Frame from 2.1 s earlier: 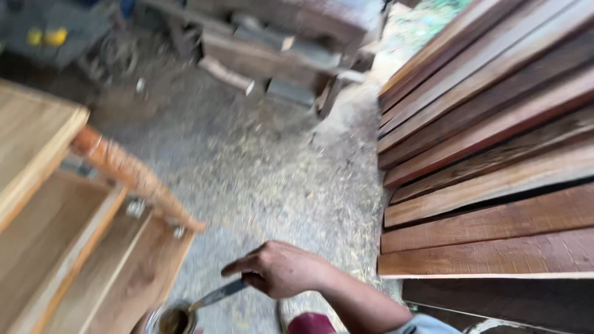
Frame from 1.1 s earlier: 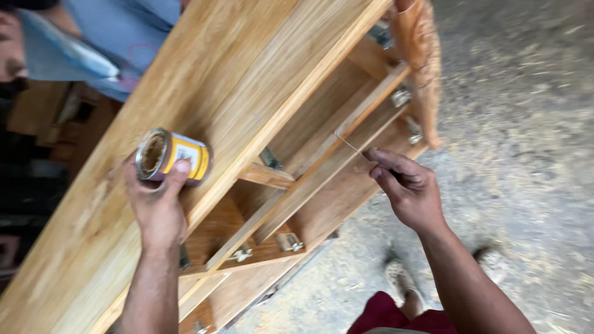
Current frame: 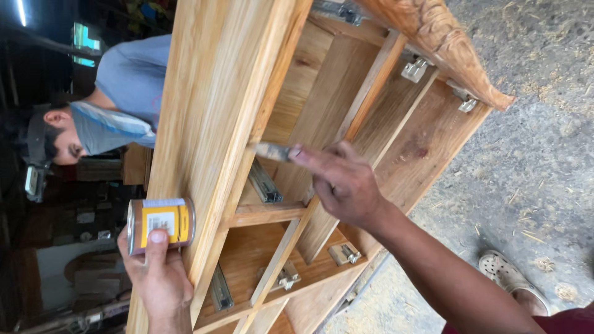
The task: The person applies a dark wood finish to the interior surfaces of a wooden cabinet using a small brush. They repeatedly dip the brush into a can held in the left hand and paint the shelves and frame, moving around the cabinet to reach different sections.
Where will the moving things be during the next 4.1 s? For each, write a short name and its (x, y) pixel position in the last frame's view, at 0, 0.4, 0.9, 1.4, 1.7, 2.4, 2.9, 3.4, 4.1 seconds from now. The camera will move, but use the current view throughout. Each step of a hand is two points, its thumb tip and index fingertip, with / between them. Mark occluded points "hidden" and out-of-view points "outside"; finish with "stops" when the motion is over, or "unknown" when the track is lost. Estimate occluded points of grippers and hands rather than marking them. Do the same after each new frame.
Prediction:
small tin can with yellow label: (161, 225) (161, 225) (164, 226) (163, 224) (164, 227) (159, 227) (142, 237) outside outside
thin metal applicator blade with dark handle: (286, 154) (285, 149) (298, 153) (293, 136) (286, 156) (419, 257) outside outside outside
left hand: (158, 234)/(141, 220) (157, 233)/(141, 219) (161, 230)/(142, 216) (161, 231)/(142, 217) (160, 234)/(143, 218) (160, 235)/(132, 222) (142, 251)/(121, 233) outside/(408, 301) outside
right hand: (319, 170)/(301, 154) (315, 173)/(296, 153) (311, 175)/(295, 157) (314, 160)/(304, 140) (314, 174)/(295, 157) (433, 269)/(417, 248) outside outside outside

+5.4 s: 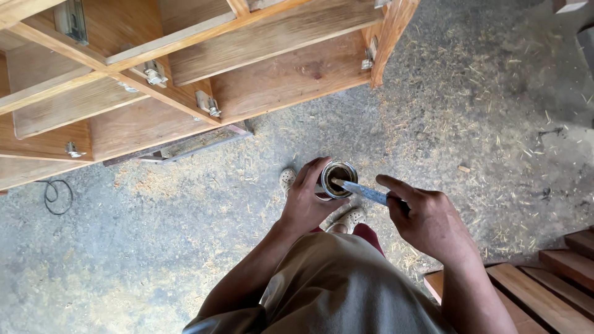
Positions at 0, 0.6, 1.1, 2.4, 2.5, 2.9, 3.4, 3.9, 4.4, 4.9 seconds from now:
small tin can with yellow label: (338, 180) (331, 179) (328, 169) (278, 72) (283, 69) (293, 57) outside outside stops
thin metal applicator blade with dark handle: (369, 193) (366, 196) (371, 185) (318, 113) (322, 114) (315, 104) (324, 58) (314, 34) (309, 34) (311, 29)
left hand: (348, 200)/(330, 158) (344, 198)/(322, 158) (344, 190)/(320, 148) (293, 114)/(278, 70) (295, 110)/(277, 65) (296, 104)/(283, 58) (164, 29)/outside (167, 14)/outside (172, 18)/outside (171, 18)/outside
right hand: (391, 203)/(380, 180) (387, 201)/(374, 183) (378, 199)/(373, 177) (332, 135)/(328, 113) (338, 129)/(329, 106) (339, 117)/(327, 92) (329, 78)/(333, 59) (312, 51)/(320, 37) (307, 46)/(318, 31) (310, 40)/(321, 25)

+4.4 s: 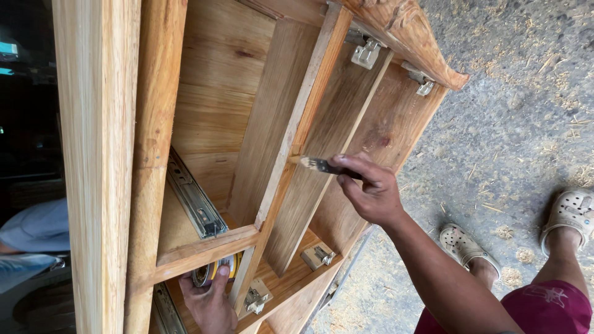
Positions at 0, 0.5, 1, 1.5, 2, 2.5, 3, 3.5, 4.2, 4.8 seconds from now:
small tin can with yellow label: (213, 271) (213, 273) (214, 279) (206, 273) (260, 312) (274, 199) (260, 206) (260, 206) (260, 206) (295, 229)
thin metal applicator blade with dark handle: (329, 167) (326, 164) (332, 162) (331, 167) (461, 187) (514, 191) (511, 188) (529, 201) (538, 179) (572, 182)
left hand: (224, 266)/(196, 258) (225, 265)/(197, 257) (225, 268)/(197, 261) (224, 266)/(196, 258) (312, 317)/(276, 278) (290, 211)/(286, 216) (225, 246)/(219, 254) (243, 239)/(240, 244) (269, 216)/(259, 222) (309, 225)/(286, 228)
right hand: (340, 175)/(335, 159) (337, 170)/(331, 152) (344, 170)/(332, 155) (345, 179)/(334, 166) (475, 206)/(469, 185) (533, 210)/(528, 197) (536, 205)/(528, 191) (553, 214)/(540, 198) (573, 190)/(559, 177) outside

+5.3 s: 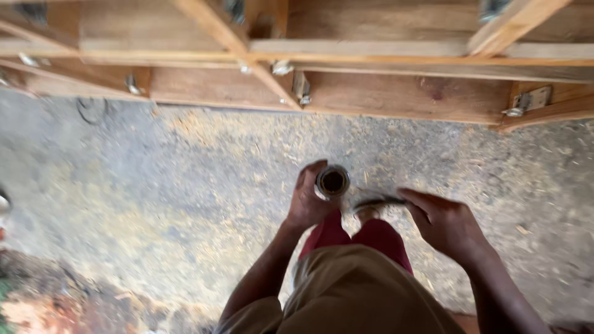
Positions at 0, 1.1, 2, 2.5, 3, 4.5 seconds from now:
small tin can with yellow label: (332, 181) (275, 168) (329, 198) (340, 160) (357, 154) (363, 156)
thin metal applicator blade with dark handle: (382, 199) (328, 172) (341, 87) (315, 66) (306, 65) (311, 59)
left hand: (338, 192)/(324, 161) (304, 178)/(277, 150) (349, 203)/(322, 187) (357, 167)/(333, 154) (374, 160)/(350, 148) (380, 161)/(356, 150)
right hand: (409, 205)/(402, 188) (345, 180)/(336, 164) (354, 87)/(345, 82) (330, 56)/(321, 57) (317, 51)/(309, 56) (323, 48)/(315, 53)

